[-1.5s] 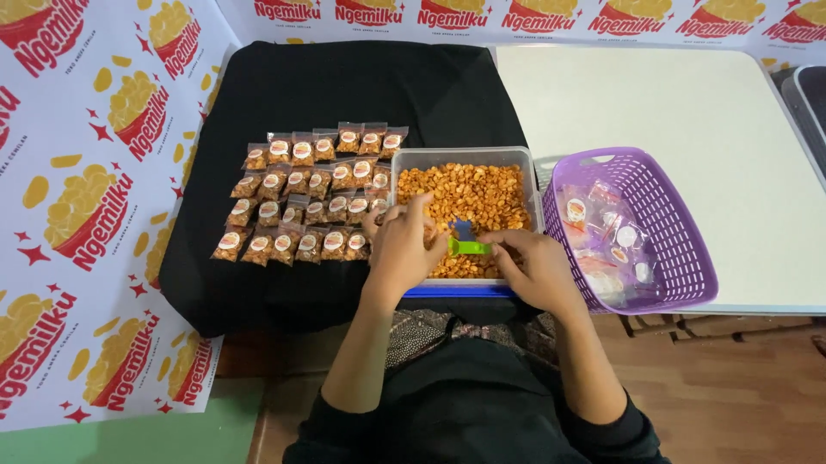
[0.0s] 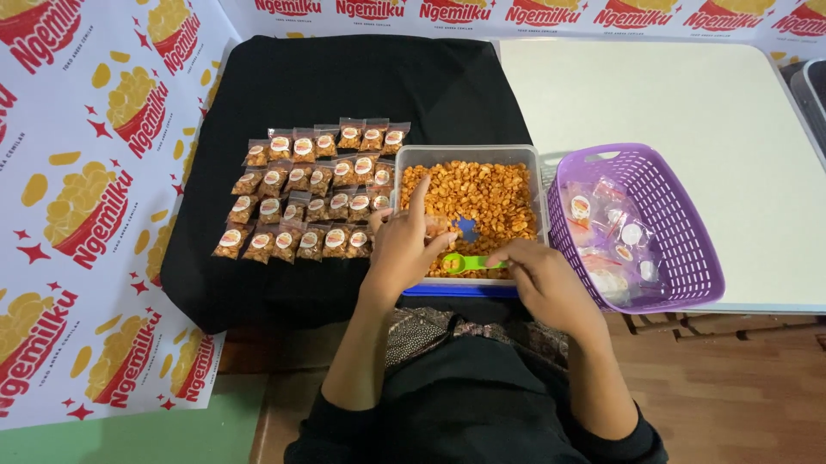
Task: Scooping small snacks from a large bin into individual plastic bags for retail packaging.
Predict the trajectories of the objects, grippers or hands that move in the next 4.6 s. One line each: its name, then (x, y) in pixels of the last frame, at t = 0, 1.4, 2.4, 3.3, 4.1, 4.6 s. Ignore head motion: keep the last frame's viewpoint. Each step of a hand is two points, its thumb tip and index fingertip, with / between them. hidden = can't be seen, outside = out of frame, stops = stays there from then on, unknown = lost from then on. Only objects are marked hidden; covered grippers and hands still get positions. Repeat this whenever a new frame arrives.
green plastic measuring scoop: (470, 263) (459, 224) (483, 254) (476, 226) (484, 228) (486, 244)
left hand: (454, 232)/(429, 178) (456, 237)/(441, 194) stops
right hand: (513, 264)/(487, 265) (501, 245)/(488, 238) (515, 252)/(509, 244) (504, 231)/(506, 229) (507, 240)/(505, 238) (521, 253)/(512, 243)

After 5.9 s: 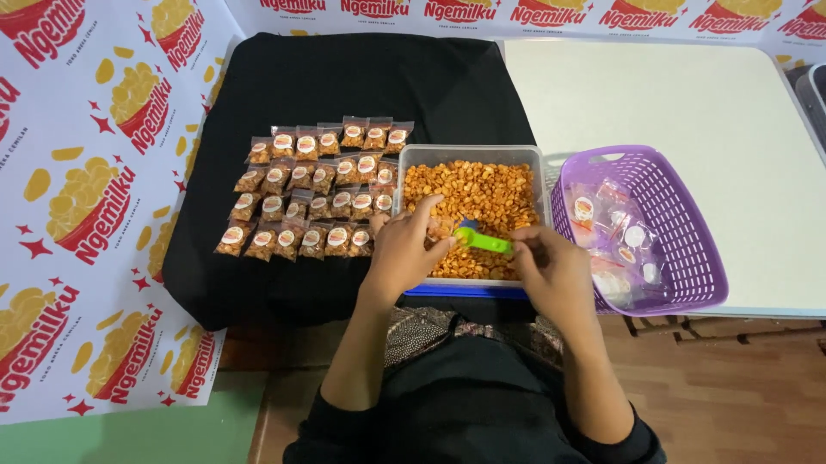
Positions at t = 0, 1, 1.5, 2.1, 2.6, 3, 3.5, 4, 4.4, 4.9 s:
green plastic measuring scoop: (483, 241) (471, 228) (492, 238) (482, 255) (479, 257) (474, 255) (487, 244) (480, 219) (458, 228) (481, 236)
right hand: (515, 248)/(508, 241) (521, 238)/(506, 243) (525, 239)/(516, 238) (507, 262)/(497, 251) (503, 266)/(500, 246) (501, 261)/(496, 246) (514, 256)/(511, 232) (494, 254)/(489, 232) (488, 260)/(473, 247) (506, 249)/(499, 241)

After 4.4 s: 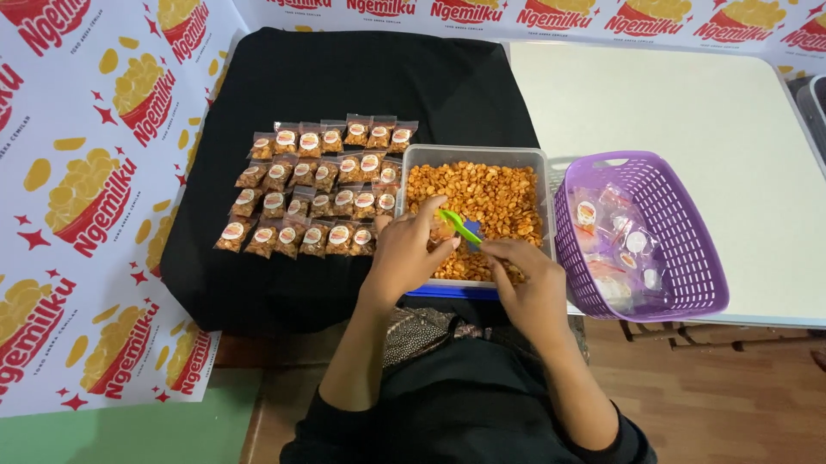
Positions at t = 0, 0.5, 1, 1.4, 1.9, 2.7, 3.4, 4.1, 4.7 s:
green plastic measuring scoop: (462, 228) (485, 236) (480, 254) (496, 243) (478, 224) (482, 252) (497, 226) (472, 230) (507, 250)
right hand: (491, 260)/(477, 247) (510, 250)/(502, 242) (503, 265)/(492, 257) (529, 245)/(517, 235) (503, 240)/(499, 225) (501, 249)/(495, 250) (537, 228)/(526, 229) (502, 243)/(500, 239) (522, 257)/(524, 253)

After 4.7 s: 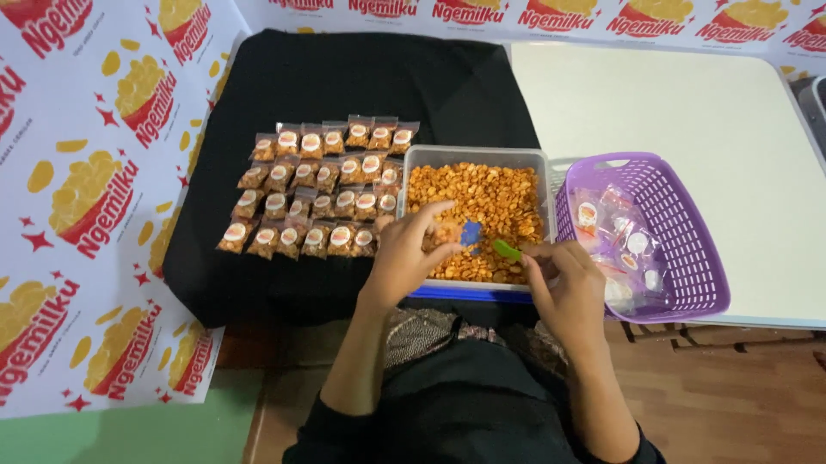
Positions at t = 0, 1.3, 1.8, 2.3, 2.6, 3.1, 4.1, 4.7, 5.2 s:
small labeled bag of snacks: (445, 235) (474, 247) (475, 251) (478, 249) (477, 255) (480, 251) stops
left hand: (462, 246)/(451, 204) (474, 233)/(463, 245) (467, 235)/(463, 253) (476, 235)/(481, 240) (479, 240)/(477, 249) (477, 223)/(475, 249) (482, 231)/(483, 234) (482, 228)/(482, 234) (486, 239)/(488, 237)
right hand: (523, 258)/(526, 255) (481, 234)/(478, 235) (485, 235)/(479, 246) (494, 239)/(483, 235) (488, 246)/(482, 246) (495, 228)/(489, 237) stops

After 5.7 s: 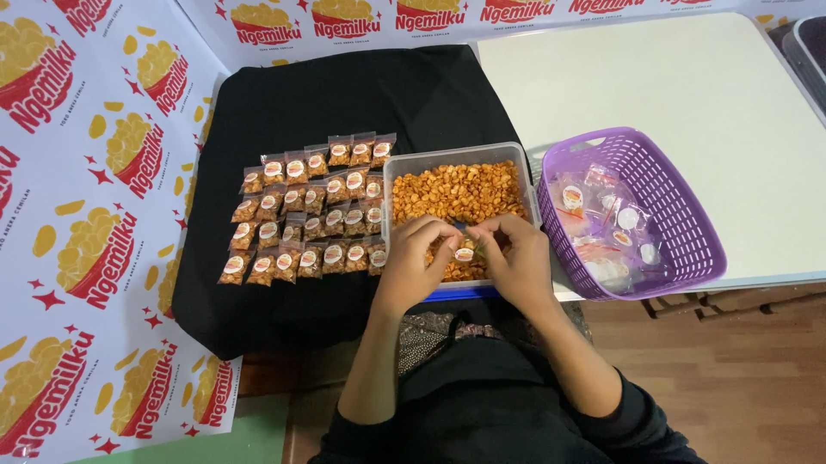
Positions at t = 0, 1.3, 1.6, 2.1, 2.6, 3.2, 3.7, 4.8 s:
small labeled bag of snacks: (463, 253) (450, 248) (447, 249) (450, 247) (328, 249) (194, 286) (215, 261) (204, 264)
left hand: (454, 230)/(463, 242) (449, 229)/(450, 234) (446, 227)/(445, 232) (452, 230)/(454, 231) (313, 244)/(312, 236) (180, 288)/(186, 278) (253, 252)/(257, 241) (252, 325)/(180, 317)
right hand: (471, 227)/(474, 232) (460, 234)/(452, 233) (461, 239)/(455, 242) (465, 234)/(462, 236) (457, 252)/(449, 248) (536, 346)/(533, 344) (537, 345)/(529, 338) (619, 251)/(630, 214)

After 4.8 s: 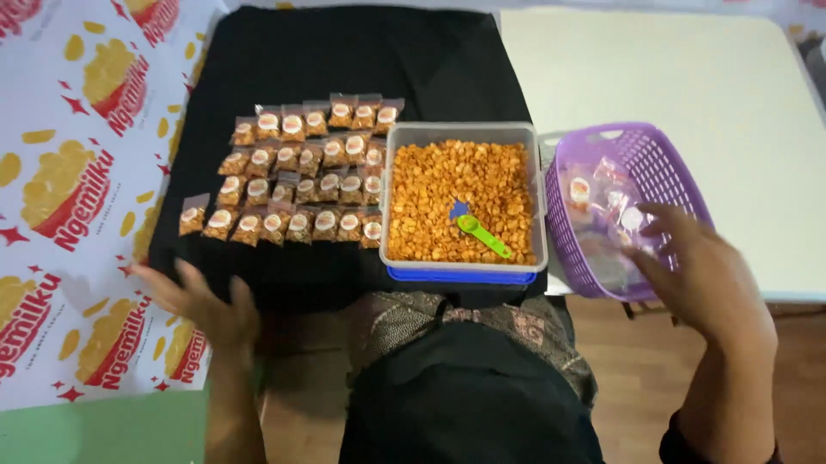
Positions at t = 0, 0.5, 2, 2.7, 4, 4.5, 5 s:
small empty clear zip bag: hidden (607, 261) (474, 310) (430, 291) (462, 226) (445, 229) (452, 225)
left hand: (239, 287)/(164, 270) (369, 416)/(378, 376) (402, 399)/(441, 315) (423, 291)/(445, 287) (467, 229)/(451, 234) (464, 227)/(458, 228) (456, 206)/(458, 230)
right hand: (624, 253)/(639, 218) (601, 273)/(607, 261) (459, 316)/(470, 317) (420, 339)/(430, 302) (465, 239)/(468, 219) (456, 238)/(448, 232) (457, 237)/(454, 238)

